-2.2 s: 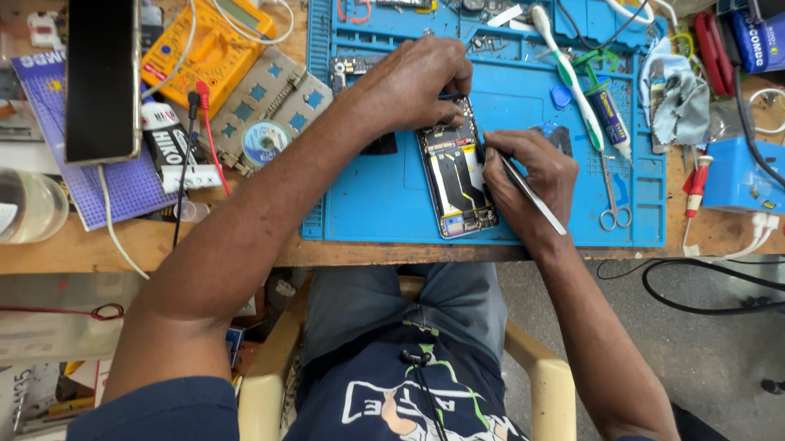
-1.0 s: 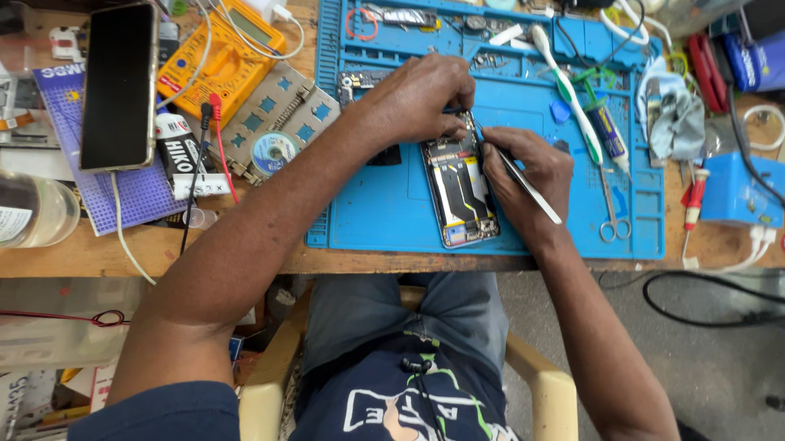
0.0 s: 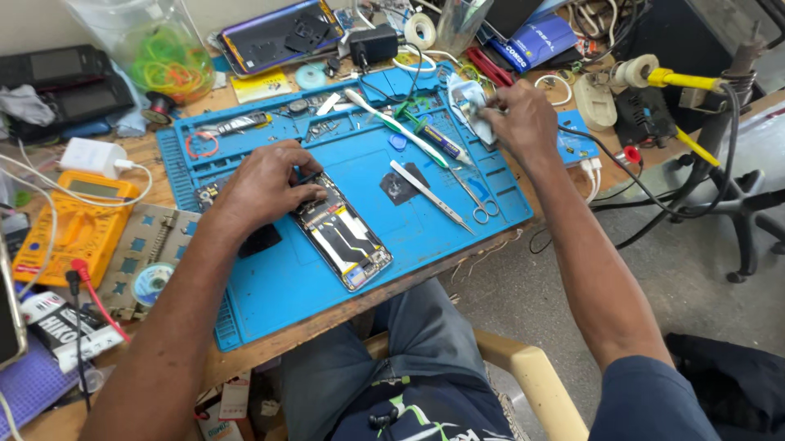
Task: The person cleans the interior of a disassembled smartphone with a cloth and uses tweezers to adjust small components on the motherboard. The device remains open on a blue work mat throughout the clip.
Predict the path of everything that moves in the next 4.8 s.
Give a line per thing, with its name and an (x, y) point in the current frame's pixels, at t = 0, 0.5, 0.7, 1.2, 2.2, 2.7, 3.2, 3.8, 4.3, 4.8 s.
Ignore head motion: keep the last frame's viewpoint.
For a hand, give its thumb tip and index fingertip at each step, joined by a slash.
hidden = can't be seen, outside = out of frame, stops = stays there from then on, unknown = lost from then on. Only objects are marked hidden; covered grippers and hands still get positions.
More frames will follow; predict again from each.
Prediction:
gray-blue cleaning cloth: (475, 108) (368, 209) (354, 203) (347, 193) (358, 196) (357, 192) (365, 157) (371, 202) (364, 202) (369, 196)
left hand: (324, 196)/(316, 173) (333, 194)/(321, 173) (334, 196)/(321, 176) (334, 198)/(320, 176) (336, 198)/(323, 176) (333, 195)/(324, 176) (332, 194)/(318, 172) (333, 173)/(323, 163) (343, 185)/(340, 176) (339, 181)/(335, 163)
right hand: (484, 112)/(494, 106) (376, 203)/(372, 189) (352, 188)/(358, 183) (348, 177)/(353, 171) (356, 181)/(352, 175) (347, 173)/(346, 169) (372, 131)/(364, 126) (371, 202)/(368, 194) (349, 186)/(352, 188) (357, 189)/(361, 194)

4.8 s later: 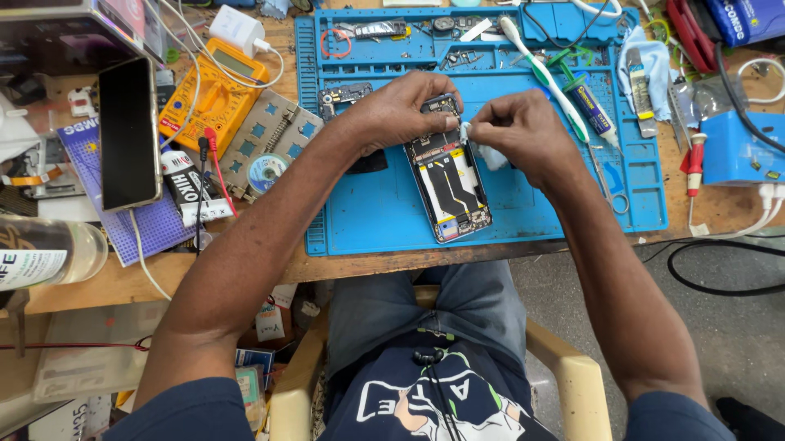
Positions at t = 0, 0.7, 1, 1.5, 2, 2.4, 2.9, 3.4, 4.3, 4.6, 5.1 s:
gray-blue cleaning cloth: (487, 149) (485, 138) (486, 140) (481, 133) (493, 146) (488, 133) (476, 108) (488, 120) (486, 127) (497, 175) (492, 165)
left hand: (457, 123)/(457, 102) (461, 125)/(462, 113) (459, 124)/(459, 111) (463, 119)/(466, 102) (462, 123)/(472, 81) (463, 125)/(472, 70) (457, 123)/(464, 66) (459, 121)/(461, 54) (463, 122)/(469, 55) (458, 123)/(466, 56) (457, 124)/(471, 63)
right hand: (473, 138)/(473, 144) (473, 125)/(480, 133) (475, 127)/(479, 133) (475, 118)/(479, 123) (473, 120)/(477, 128) (470, 110)/(472, 112) (462, 92)/(464, 82) (481, 94)/(483, 93) (473, 106)/(477, 108) (477, 153)/(480, 159) (474, 145)/(478, 151)

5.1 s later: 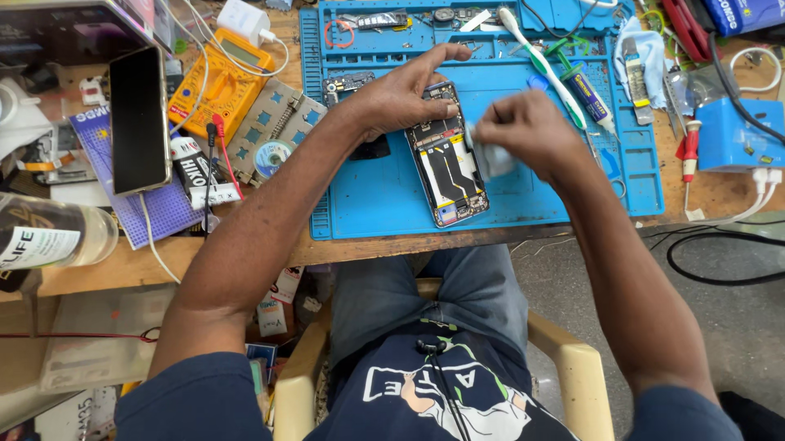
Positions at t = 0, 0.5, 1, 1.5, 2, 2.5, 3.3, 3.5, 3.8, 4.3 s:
metal tweezers: (554, 151) (554, 151) (554, 151) (554, 151) (554, 151) (554, 151) (554, 151) (554, 151) (554, 151) (684, 178)
gray-blue cleaning cloth: (492, 156) (497, 186) (494, 185) (504, 210) (545, 193) (506, 191) (531, 159) stops
disassembled smartphone: (445, 157) (443, 155) (438, 152) (440, 150) (436, 129) (436, 130) (428, 135) (419, 138) (427, 143) (429, 153)
left hand: (457, 115)/(470, 55) (456, 110)/(466, 59) (449, 107)/(452, 69) (442, 106)/(439, 56) (444, 88)/(448, 65) (447, 80)/(447, 63) (444, 86)/(425, 59) (434, 105)/(414, 66) (436, 117)/(421, 76) (401, 190)/(457, 129)
right hand: (474, 136)/(477, 142) (488, 172)/(489, 168) (483, 179)/(487, 172) (491, 198)/(494, 191) (552, 173)/(550, 165) (489, 171)/(490, 167) (619, 141)/(624, 119) (612, 171)/(617, 158) (561, 190)/(571, 163) (631, 189)/(668, 160)

